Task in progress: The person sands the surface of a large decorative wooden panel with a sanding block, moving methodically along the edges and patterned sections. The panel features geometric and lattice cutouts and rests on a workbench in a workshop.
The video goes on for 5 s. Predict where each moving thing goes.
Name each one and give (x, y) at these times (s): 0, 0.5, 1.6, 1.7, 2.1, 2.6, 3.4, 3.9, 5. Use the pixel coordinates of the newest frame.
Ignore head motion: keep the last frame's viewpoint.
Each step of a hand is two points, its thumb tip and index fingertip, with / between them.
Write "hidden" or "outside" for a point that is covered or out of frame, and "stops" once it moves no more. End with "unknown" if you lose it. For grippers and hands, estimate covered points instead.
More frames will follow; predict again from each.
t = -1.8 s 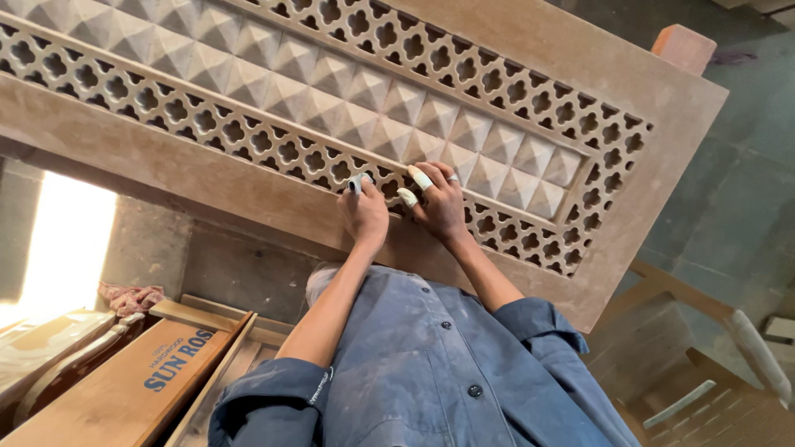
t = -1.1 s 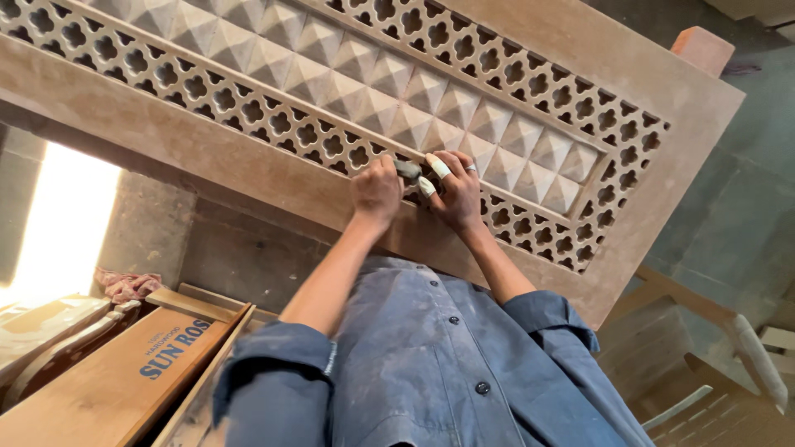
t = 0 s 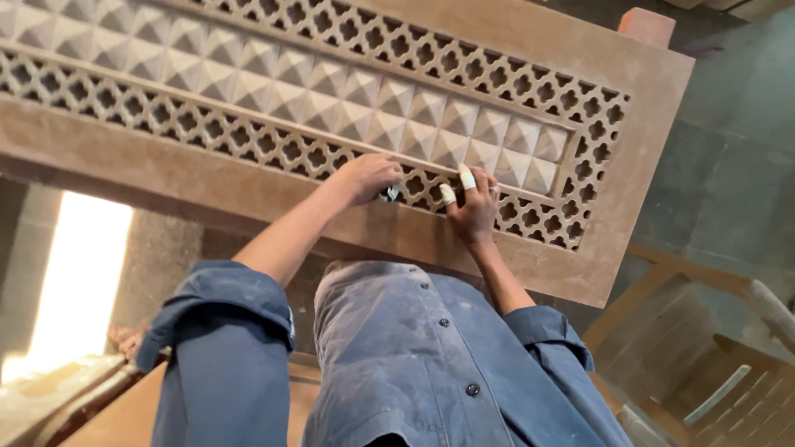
folded gray sandpaper: (391, 191) (392, 201) (397, 195) (386, 195) (378, 180) (401, 174) (400, 173) (387, 203) (409, 193)
left hand: (376, 183)/(386, 183) (383, 192)/(391, 188) (386, 191)/(396, 185) (381, 190)/(393, 187) (375, 180)/(384, 175) (393, 180)/(395, 180) (399, 173)/(392, 177) (387, 198)/(389, 192) (384, 194)/(381, 192)
right hand: (444, 189)/(461, 166) (441, 189)/(460, 165) (440, 191)/(460, 166) (442, 191)/(460, 166) (442, 191)/(461, 166) (443, 191)/(461, 166) (441, 191)/(461, 165) (442, 190)/(461, 165) (417, 207)/(410, 181)

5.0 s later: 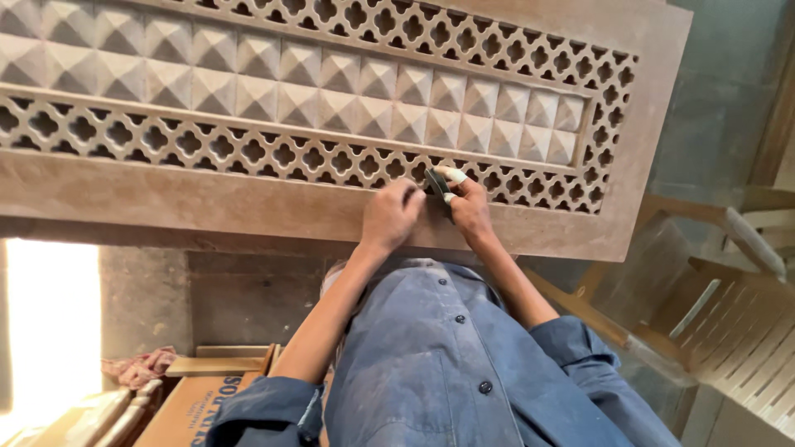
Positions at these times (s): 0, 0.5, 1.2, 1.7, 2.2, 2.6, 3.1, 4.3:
folded gray sandpaper: (437, 185) (419, 201) (428, 196) (435, 183) (422, 192) (417, 187) (423, 192) (428, 204)
left hand: (422, 194)/(415, 190) (379, 156)/(379, 152) (382, 155)/(377, 147) stops
right hand: (447, 198)/(436, 172) (416, 221)/(429, 207) (439, 206)/(442, 206) (451, 190)/(444, 189) (422, 185)/(416, 179) (426, 198)/(416, 182) (430, 199)/(425, 183) (427, 185)/(420, 178)

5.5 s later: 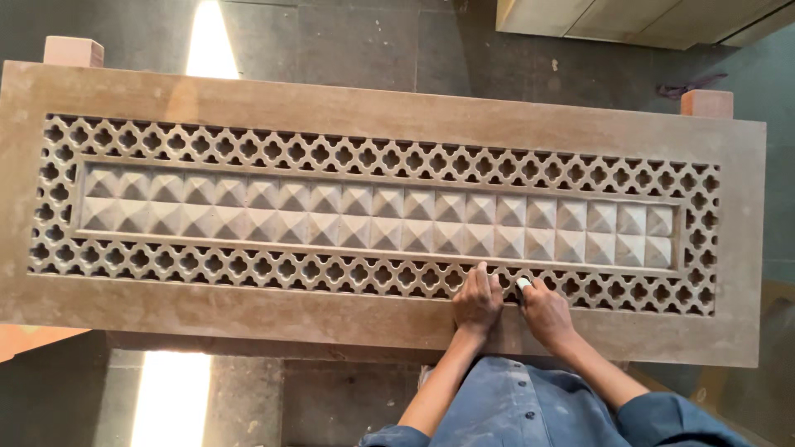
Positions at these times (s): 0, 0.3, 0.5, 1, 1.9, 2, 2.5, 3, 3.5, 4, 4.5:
folded gray sandpaper: (520, 293) (521, 285) (521, 290) (519, 287) (517, 281) (526, 284) (544, 299) (552, 293) (552, 294) (564, 284) (563, 288)
right hand: (524, 294)/(527, 295) (527, 292)/(526, 288) (525, 288)/(524, 289) (526, 289)/(525, 291) (522, 286)/(518, 287) (528, 292)/(521, 288) (537, 287)/(536, 282) (558, 305)/(548, 296) (559, 307)/(547, 297) (582, 298)/(569, 291) (574, 299)/(561, 287)

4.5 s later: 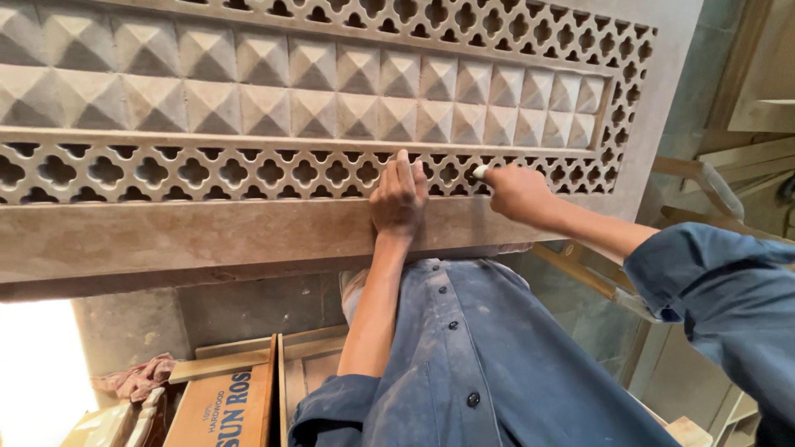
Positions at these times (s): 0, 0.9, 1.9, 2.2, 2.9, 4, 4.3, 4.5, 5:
folded gray sandpaper: (486, 178) (478, 180) (484, 190) (483, 195) (484, 190) (474, 183) (501, 174) (503, 189) (470, 171)
left hand: (417, 163)/(401, 152) (419, 163)/(402, 148) (420, 164)/(402, 148) (419, 163)/(401, 148) (420, 164)/(403, 149) (420, 164)/(404, 148) (420, 163)/(404, 148) (420, 164)/(405, 149) (430, 190)/(410, 178)
right hand: (496, 188)/(484, 176) (485, 195)/(478, 189) (483, 175)/(473, 176) (480, 178)/(470, 175) (472, 183)/(466, 177) (487, 188)/(483, 182) (507, 182)/(497, 170) (501, 192)/(495, 177) (486, 180)/(489, 177)

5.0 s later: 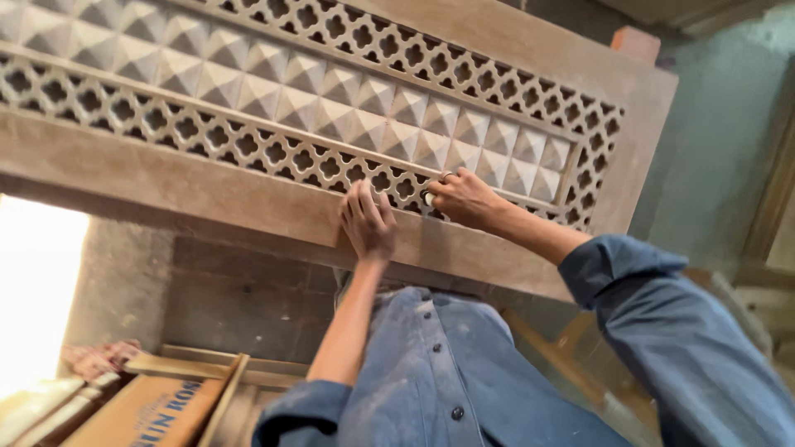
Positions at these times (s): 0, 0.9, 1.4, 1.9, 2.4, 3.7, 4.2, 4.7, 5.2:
folded gray sandpaper: (430, 194) (442, 187) (440, 179) (433, 178) (460, 198) (457, 198) (457, 193) (475, 216) (473, 216)
left hand: (382, 194)/(366, 180) (433, 228)/(412, 215) (448, 227)/(423, 213) (445, 226)/(422, 213) (446, 228)/(422, 216) (451, 226)/(424, 214) (451, 224)/(423, 213) (466, 202)/(462, 203) (464, 197)/(473, 205)
right hand: (444, 205)/(448, 204) (460, 187)/(458, 186) (467, 187)/(461, 179) (455, 190)/(447, 183) (475, 202)/(464, 196) (475, 207)/(476, 202) (469, 196)/(458, 189) (478, 202)/(468, 203) (478, 200)/(472, 214)

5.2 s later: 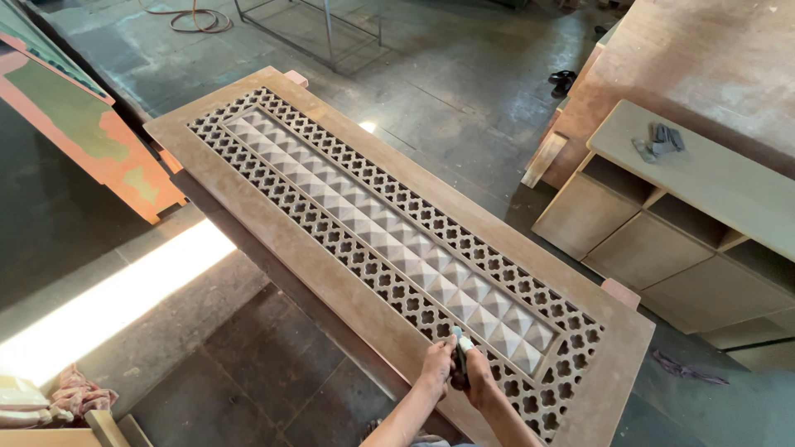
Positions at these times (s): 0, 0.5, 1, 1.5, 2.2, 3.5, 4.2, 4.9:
folded gray sandpaper: (457, 354) (451, 345) (446, 350) (447, 338) (463, 334) hidden (418, 344) (425, 343)
left hand: (454, 332)/(459, 343) (457, 336)/(455, 343) (448, 350)/(449, 360) (448, 340)/(446, 339) (451, 319)/(468, 328) (420, 318)/(421, 323) (422, 328)/(425, 331) (425, 330)/(427, 331)
right hand: (465, 344)/(457, 353) (468, 358)/(466, 347) (470, 365)/(463, 355) (469, 359)/(470, 344) (479, 343)/(468, 329) (462, 334)/(465, 323) stops

